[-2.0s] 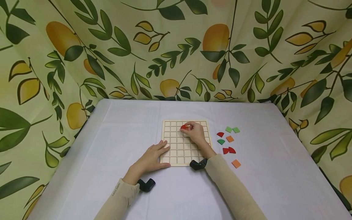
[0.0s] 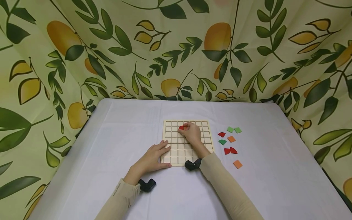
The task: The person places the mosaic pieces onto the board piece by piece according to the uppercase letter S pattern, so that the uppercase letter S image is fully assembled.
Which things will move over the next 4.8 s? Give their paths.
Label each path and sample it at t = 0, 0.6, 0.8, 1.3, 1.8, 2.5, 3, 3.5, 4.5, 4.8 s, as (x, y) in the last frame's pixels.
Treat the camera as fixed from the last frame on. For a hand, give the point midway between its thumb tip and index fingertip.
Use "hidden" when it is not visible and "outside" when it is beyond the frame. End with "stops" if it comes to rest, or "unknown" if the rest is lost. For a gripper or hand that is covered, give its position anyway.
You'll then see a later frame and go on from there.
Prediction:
right hand: (182, 128) (182, 129) (182, 129) (182, 129) (182, 130) (185, 131) (187, 131) (191, 133) (199, 136) (203, 136)

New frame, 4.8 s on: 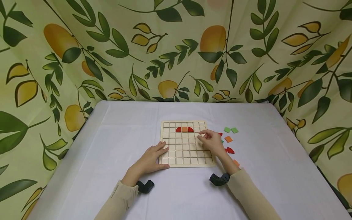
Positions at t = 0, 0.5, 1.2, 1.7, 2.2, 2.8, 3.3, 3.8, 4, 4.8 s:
orange square tile: (237, 163) (237, 163) (237, 163) (237, 163) (237, 163) (237, 163) (233, 163) (227, 160) (224, 158) (218, 151)
right hand: (200, 136) (208, 137) (219, 142) (225, 153) (236, 160) (240, 165) (239, 165) (233, 162) (230, 161) (224, 154)

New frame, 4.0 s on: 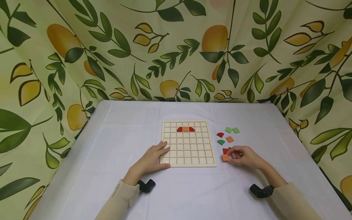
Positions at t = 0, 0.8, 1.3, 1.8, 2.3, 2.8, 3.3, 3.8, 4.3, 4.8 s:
orange square tile: (225, 158) (219, 151) (215, 148) (207, 145) (200, 143) (195, 141) (189, 138) (185, 136) (182, 135) (180, 134)
right hand: (231, 161) (225, 154) (220, 151) (213, 148) (205, 146) (199, 143) (193, 140) (189, 138) (186, 137) (183, 136)

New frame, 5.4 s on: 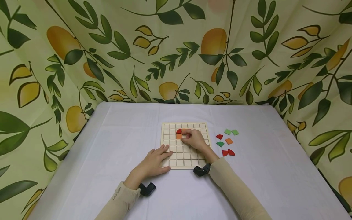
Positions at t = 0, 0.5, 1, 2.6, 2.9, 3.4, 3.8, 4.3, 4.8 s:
right hand: (183, 138) (183, 138) (183, 138) (197, 142) (201, 143) (210, 145) (217, 146) (224, 146) (225, 146)

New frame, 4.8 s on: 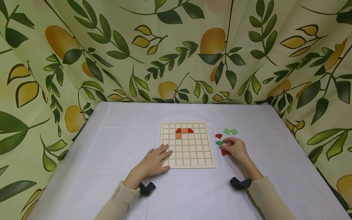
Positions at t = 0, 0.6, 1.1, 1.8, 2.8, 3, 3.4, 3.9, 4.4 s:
green quarter-circle tile: (219, 143) (219, 143) (220, 143) (218, 142) (212, 141) (211, 140) (209, 140) (205, 139) (201, 139)
right hand: (225, 145) (224, 144) (223, 146) (222, 145) (216, 143) (215, 143) (213, 142) (209, 141) (204, 141)

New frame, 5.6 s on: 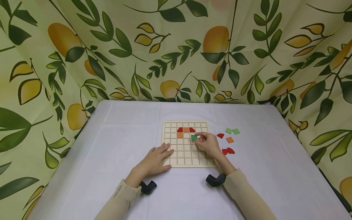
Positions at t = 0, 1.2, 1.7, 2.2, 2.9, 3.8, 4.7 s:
green quarter-circle tile: (194, 137) (186, 140) (183, 140) (181, 140) stops
right hand: (197, 140) (189, 141) (185, 141) (184, 142) (183, 142) (183, 142) (190, 143)

